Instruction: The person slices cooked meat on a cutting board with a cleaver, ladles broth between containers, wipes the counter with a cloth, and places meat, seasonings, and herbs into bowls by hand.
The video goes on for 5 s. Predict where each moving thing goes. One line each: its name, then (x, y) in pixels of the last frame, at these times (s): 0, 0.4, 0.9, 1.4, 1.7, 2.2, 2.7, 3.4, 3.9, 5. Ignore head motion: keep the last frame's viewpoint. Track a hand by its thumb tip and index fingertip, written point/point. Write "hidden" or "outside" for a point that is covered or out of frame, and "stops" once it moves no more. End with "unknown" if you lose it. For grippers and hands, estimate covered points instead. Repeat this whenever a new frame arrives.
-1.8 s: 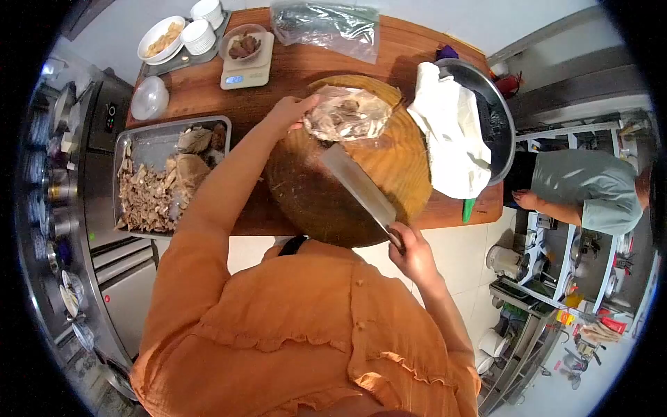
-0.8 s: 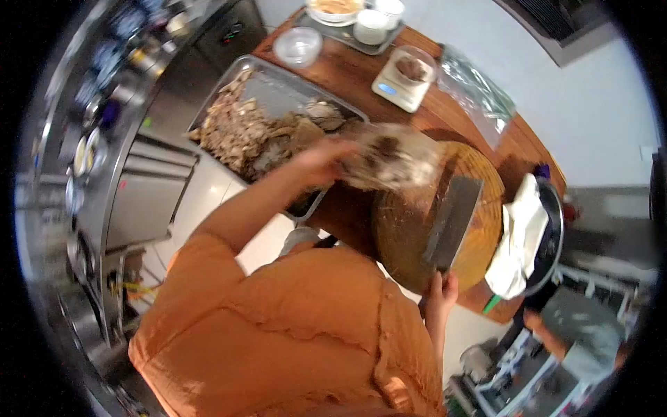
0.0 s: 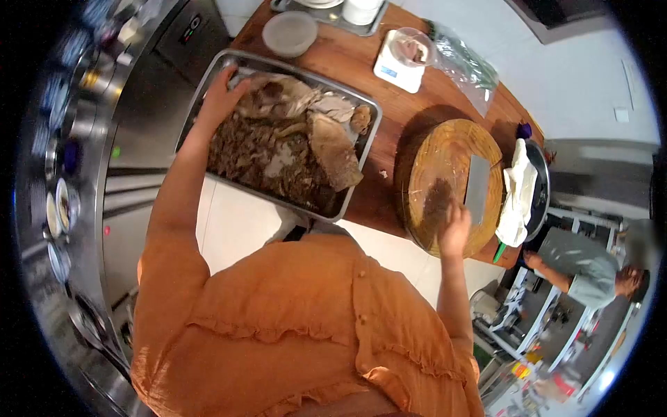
large piece of cooked meat: (275, 97) (270, 98) (256, 109) (246, 110) (259, 109) (256, 116) (226, 127) hidden hidden hidden
metal tray of cooked meat: (283, 136) (271, 138) (261, 145) (248, 152) (260, 151) (262, 155) (250, 158) (201, 189) hidden hidden
steel refrigerator door: (127, 245) (127, 245) (122, 254) (132, 239) (149, 255) (154, 271) (154, 271) (154, 271) (248, 251) (187, 171)
left hand: (247, 82)/(233, 65) (167, 216)/(164, 209) (118, 211)/(115, 212) (125, 204)/(123, 206) (159, 248)/(157, 248) (218, 200)/(238, 200) (218, 204)/(238, 219) (186, 244)/(162, 252) (295, 273)/(295, 276) (200, 128)/(199, 130)
right hand: (448, 215)/(455, 197) (363, 146)/(358, 151) (338, 182)/(334, 183) (313, 212)/(311, 205) (320, 209)/(317, 201) (356, 188)/(351, 186) (337, 140)/(333, 144) (194, 143)/(193, 147) (176, 148)/(180, 153) (434, 146)/(428, 147)

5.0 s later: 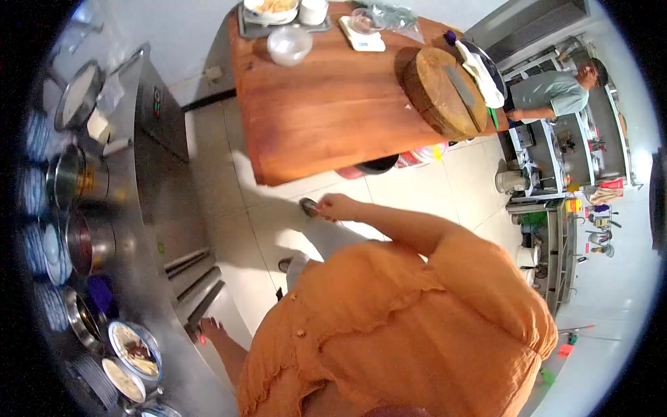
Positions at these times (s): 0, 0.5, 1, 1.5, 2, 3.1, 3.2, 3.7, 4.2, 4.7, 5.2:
clear plastic bowl: (365, 21) (365, 21) (356, 27) (316, 184) (237, 347) (109, 338) (110, 341) (101, 331) (102, 327) (104, 322) (121, 302)
portion of sliced meat: (364, 23) (364, 23) (355, 29) (314, 184) (240, 344) (131, 350) (131, 351) (134, 353) (135, 345) (134, 345) (142, 336)
left hand: (202, 320)/(203, 319) (243, 252)/(237, 252) (268, 170)/(259, 169) (300, 204)/(277, 198) (251, 371)/(242, 360) (154, 357)/(140, 375) (155, 357)/(141, 375) (151, 365)/(136, 373) (136, 363)/(126, 363) (141, 353)/(128, 352) (133, 336)/(126, 329)
right hand: (319, 214)/(318, 213) (381, 45)/(384, 45) (374, 31)/(371, 30) (348, 173)/(333, 159) (252, 312)/(240, 304) (118, 347)/(95, 340) (118, 347)/(95, 344) (110, 342)/(87, 334) (110, 339)/(86, 328) (111, 336)/(88, 318) (123, 319)/(107, 293)

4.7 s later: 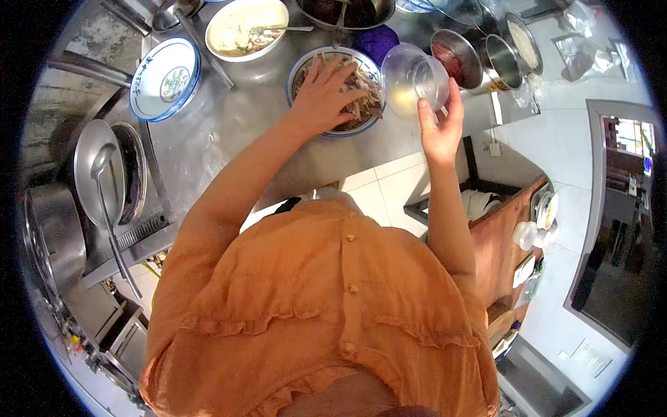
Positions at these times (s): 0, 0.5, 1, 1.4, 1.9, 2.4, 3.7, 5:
clear plastic bowl: (415, 80) (446, 137) (457, 166) (452, 175) (470, 192) (469, 171) (473, 200) hidden
portion of sliced meat: (349, 96) (344, 102) (346, 93) (351, 95) (342, 92) (341, 91) (352, 99) (333, 89)
left hand: (353, 113)/(358, 92) (362, 99)/(370, 89) (339, 61)/(341, 54) (345, 93)/(353, 81) (309, 73)/(306, 65) (318, 87)/(312, 77) (345, 105)/(356, 82) (305, 290)/(301, 280)
right hand: (418, 102)/(452, 81) (457, 158)/(481, 148) (469, 187)/(485, 179) (468, 195)/(476, 187) (483, 215)/(485, 208) (486, 192)/(487, 183) (485, 219)/(478, 210) (466, 198)/(464, 194)

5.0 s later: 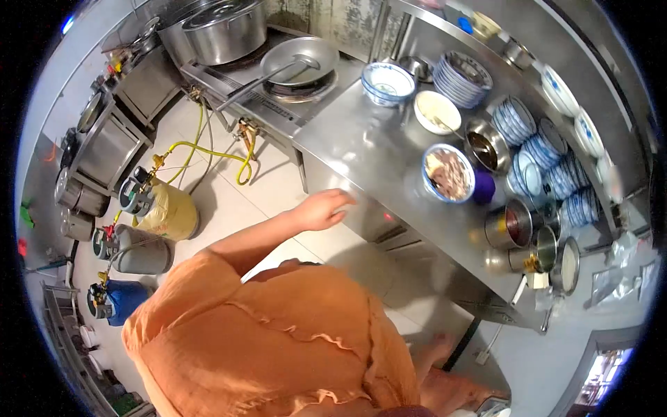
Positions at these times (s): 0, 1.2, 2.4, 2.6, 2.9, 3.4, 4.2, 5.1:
long-handled steel ladle: (415, 73) (417, 71) (373, 71) (334, 35) (299, 25) (135, 143) (57, 335) (47, 258)
silver wok with black handle: (299, 62) (299, 62) (300, 66) (292, 63) (247, 70) (119, 227) (90, 364) (47, 304)
long steel spatula: (266, 78) (266, 78) (279, 92) (275, 92) (240, 106) (142, 254) (102, 377) (56, 318)
left hand: (343, 213)/(353, 202) (221, 156)/(222, 152) (254, 91)/(260, 90) (247, 98)/(256, 101) (213, 125)/(216, 123) (149, 285)/(149, 283) (116, 391)/(116, 391) (62, 337)/(62, 336)
right hand: (453, 329)/(454, 328) (407, 109)/(415, 107) (338, 129)/(339, 132) (288, 89)/(291, 92) (297, 88)/(299, 88) (159, 173)/(159, 174) (69, 330)/(70, 331) (52, 293)/(53, 288)

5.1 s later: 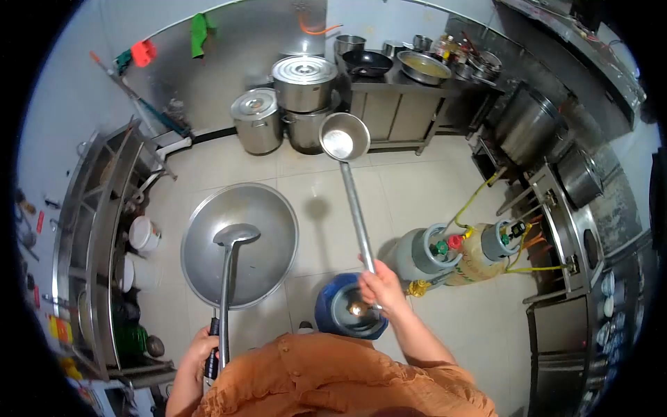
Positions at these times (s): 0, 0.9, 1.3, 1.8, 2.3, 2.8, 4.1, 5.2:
long-handled steel ladle: (346, 172) (437, 96) (440, 57) (442, 63) (430, 59) (442, 58) (470, 95) (434, 65)
silver wok with black handle: (240, 246) (370, 90) (409, 82) (430, 86) (433, 87) (437, 88) (448, 85) (439, 87)
long steel spatula: (225, 284) (349, 102) (393, 89) (418, 90) (422, 91) (424, 93) (434, 88) (429, 89)
left hand: (225, 342)/(225, 337) (322, 124)/(323, 126) (371, 102)/(371, 104) (400, 98)/(399, 99) (409, 99)/(407, 100) (411, 100)/(410, 102) (420, 94)/(420, 95) (416, 95)/(414, 97)
right hand: (363, 273)/(359, 259) (426, 136)/(425, 136) (442, 84)/(442, 84) (448, 81)/(453, 78) (442, 72)/(442, 73) (458, 70)/(457, 73) (469, 108)/(475, 107) (446, 80)/(447, 80)

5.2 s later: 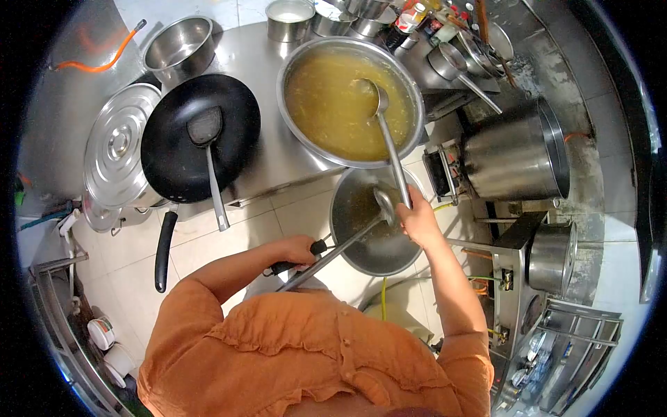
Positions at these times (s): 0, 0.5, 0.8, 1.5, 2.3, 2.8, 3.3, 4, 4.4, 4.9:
long-handled steel ladle: (382, 123) (384, 130) (430, 171) (450, 256) (448, 164) (406, 137) (467, 203) (439, 364) outside outside
silver wok with black handle: (377, 221) (380, 218) (388, 217) (404, 218) (397, 223) (396, 223) (411, 228) (423, 322) outside outside
long steel spatula: (347, 243) (349, 243) (354, 241) (369, 239) (362, 248) (363, 250) (376, 251) (380, 316) (335, 405) outside
left hand: (312, 263)/(307, 262) (313, 260)/(311, 261) (323, 260)/(322, 259) (331, 258)/(332, 254) (325, 265)/(322, 262) (328, 269)/(326, 268) (342, 270)/(342, 265) (339, 315)/(342, 314) (302, 396)/(305, 396) outside
right hand: (401, 205)/(404, 188) (425, 230)/(415, 213) (454, 289)/(447, 266) (431, 332)/(433, 319) (442, 276)/(458, 253) (418, 220)/(418, 201) (463, 315)/(462, 291) (359, 405)/(386, 402) outside outside

